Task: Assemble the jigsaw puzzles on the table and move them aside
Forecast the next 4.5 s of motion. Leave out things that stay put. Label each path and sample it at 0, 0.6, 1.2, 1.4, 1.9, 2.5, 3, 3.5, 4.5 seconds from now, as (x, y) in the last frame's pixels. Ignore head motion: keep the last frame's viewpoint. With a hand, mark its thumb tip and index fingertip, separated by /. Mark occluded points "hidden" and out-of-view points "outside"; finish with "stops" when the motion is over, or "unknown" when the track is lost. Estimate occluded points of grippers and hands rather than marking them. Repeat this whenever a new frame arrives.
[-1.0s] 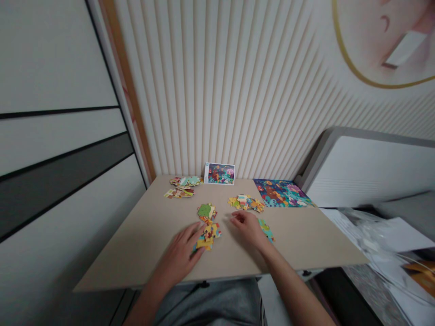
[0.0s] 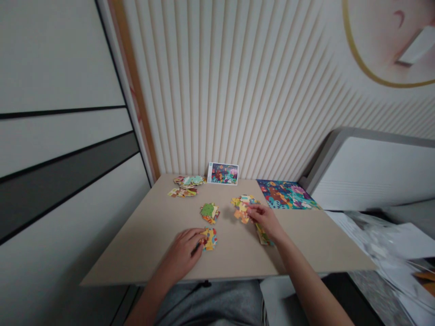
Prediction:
orange and yellow puzzle piece: (243, 214) (208, 239) stops
green puzzle piece: (207, 210) (209, 210) (237, 209) (254, 223) (258, 226) hidden hidden hidden hidden
green and brown patterned puzzle piece: hidden hidden (219, 214) (219, 214) (221, 214) (253, 226) (256, 225) (256, 225) hidden
tiger-striped puzzle piece: hidden hidden hidden hidden hidden (211, 215) (211, 215) (211, 213) (227, 214)
right hand: (247, 211)/(247, 210) (212, 215)/(214, 208) (243, 205)/(241, 208) (257, 215)/(255, 216) (221, 219)/(223, 212) (254, 218)/(251, 212) (221, 215)/(221, 210) (220, 215)/(218, 203) (234, 214)/(233, 213)

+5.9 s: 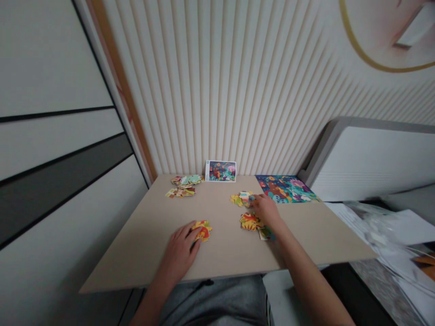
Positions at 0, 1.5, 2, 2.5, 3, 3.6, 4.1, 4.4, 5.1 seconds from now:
brown and orange puzzle piece: (256, 203) (274, 209) (250, 221) (250, 222) (250, 222) (250, 222) hidden hidden hidden
light blue and yellow puzzle piece: hidden hidden (256, 201) (259, 200) (251, 197) (256, 207) (254, 223) (254, 223) hidden
blue and cream puzzle piece: hidden hidden hidden hidden hidden hidden (253, 199) (255, 199) (244, 224)
right hand: (251, 203)/(250, 200) (269, 212)/(271, 206) (256, 216)/(254, 211) (258, 204)/(261, 194) (255, 199)/(252, 196) (260, 212)/(260, 204) (260, 203)/(260, 199) (256, 202)/(258, 195) (245, 200)/(250, 203)

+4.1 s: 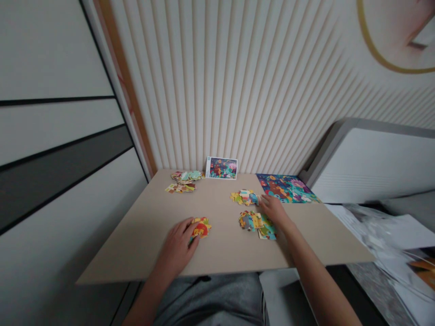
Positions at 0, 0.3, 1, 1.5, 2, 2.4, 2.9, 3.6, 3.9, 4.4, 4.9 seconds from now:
blue and cream puzzle piece: (254, 197) (255, 197) (243, 222) (243, 222) (243, 222) (243, 222) (243, 222) hidden hidden hidden hidden
white-edged colorful puzzle piece: (245, 194) (245, 194) (245, 194) (249, 194) (241, 214) (241, 214) (241, 214) (241, 214) hidden hidden hidden
orange and cream puzzle piece: hidden hidden hidden hidden (249, 195) (252, 193) (252, 194) (250, 196) (241, 213) (241, 213) hidden
yellow puzzle piece with green patch: hidden hidden hidden hidden hidden hidden hidden hidden (244, 196) (244, 193) (240, 213)
right hand: (260, 201)/(260, 197) (256, 200)/(258, 193) (245, 198)/(250, 201) (251, 198)/(253, 199) (251, 201)/(253, 203) (255, 198)/(257, 197) (257, 193)/(257, 193) (256, 195)/(254, 197) (245, 199)/(245, 202) (250, 193)/(251, 194) (243, 199)/(242, 196)

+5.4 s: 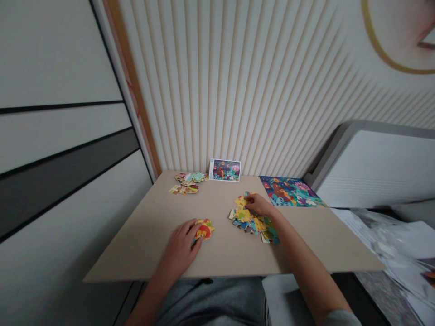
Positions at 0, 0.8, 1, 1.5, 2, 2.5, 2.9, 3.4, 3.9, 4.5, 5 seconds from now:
yellow puzzle piece with green patch: (243, 216) (243, 216) (243, 216) (241, 215) (239, 215) (215, 210) (214, 209) hidden hidden hidden hidden
yellow puzzle piece with red marks: (241, 202) (207, 225) (207, 225) (198, 220) hidden hidden hidden hidden hidden hidden hidden
yellow and blue-gray puzzle piece: hidden (249, 191) (251, 195) (218, 202) (199, 217) hidden hidden hidden hidden hidden hidden
small pile of yellow and red puzzle pieces: hidden (205, 228) (205, 228) (198, 223) (197, 220) (198, 215) (190, 214) (184, 210) stops
large pile of colorful puzzle pieces: hidden (250, 224) (250, 224) (250, 224) (246, 222) (227, 212) (228, 209) (232, 211) (236, 219) stops
left hand: (199, 237)/(202, 225) (201, 239)/(205, 223) (201, 238)/(205, 225) (197, 231)/(192, 211) (197, 228)/(199, 215) (200, 220)/(208, 204) (198, 223)/(207, 198) (229, 223)/(231, 203) (226, 226)/(232, 207) (230, 232)/(233, 206) (231, 232)/(234, 208)
right hand: (245, 207)/(244, 200) (247, 195)/(245, 191) (254, 198)/(253, 193) (223, 200)/(223, 195) (245, 229)/(249, 210) (228, 216)/(225, 201) (247, 224)/(242, 206) (235, 218)/(230, 203) (238, 211)/(232, 205) (243, 203)/(244, 205) (246, 199)/(243, 198)

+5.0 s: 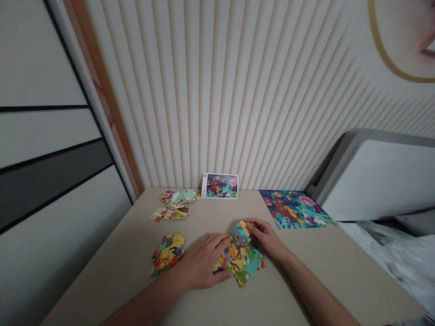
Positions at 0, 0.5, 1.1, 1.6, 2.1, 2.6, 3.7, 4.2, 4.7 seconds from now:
puzzle picture booklet: (220, 186) (220, 186) (220, 186) (220, 186) (220, 186) (220, 187) (221, 219) (229, 211) (230, 209)
yellow puzzle piece with green patch: hidden (215, 256) (231, 253) (236, 238) (234, 246) stops
gray, blue and yellow puzzle piece: (242, 234) (239, 255) (241, 269) stops
left hand: (231, 278)/(234, 240) (224, 273)/(216, 250) (228, 269)/(235, 240) (228, 272)/(224, 237) (227, 263)/(225, 231) (219, 243)/(221, 233) (187, 214)/(201, 210) (202, 217)/(203, 221) unknown
right hand: (249, 227)/(244, 224) (241, 244)/(236, 236) (235, 259)/(229, 245) (240, 243)/(239, 241) (242, 234)/(238, 232) (233, 193)/(236, 190) (246, 217)/(250, 225) (251, 207)/(252, 197) (256, 212)/(255, 209)

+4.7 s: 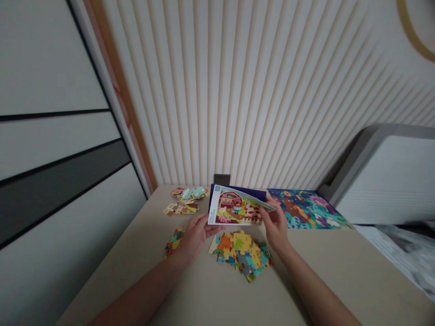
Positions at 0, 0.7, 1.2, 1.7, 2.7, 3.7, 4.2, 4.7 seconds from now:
puzzle picture booklet: (238, 206) (227, 212) (233, 209) (244, 197) (234, 184) stops
gray, blue and yellow puzzle piece: (247, 263) (247, 263) (247, 263) (247, 263) (241, 265) (234, 256) (231, 260) (232, 261)
teal and green puzzle piece: hidden hidden hidden hidden hidden (261, 247) (263, 227) (272, 234)
right hand: (264, 209)/(263, 206) (252, 214)/(254, 201) (257, 209)/(256, 208) (261, 200)/(257, 198) (250, 193)/(254, 188) (262, 248)/(260, 242) (269, 223)/(265, 216) (276, 228)/(271, 226)

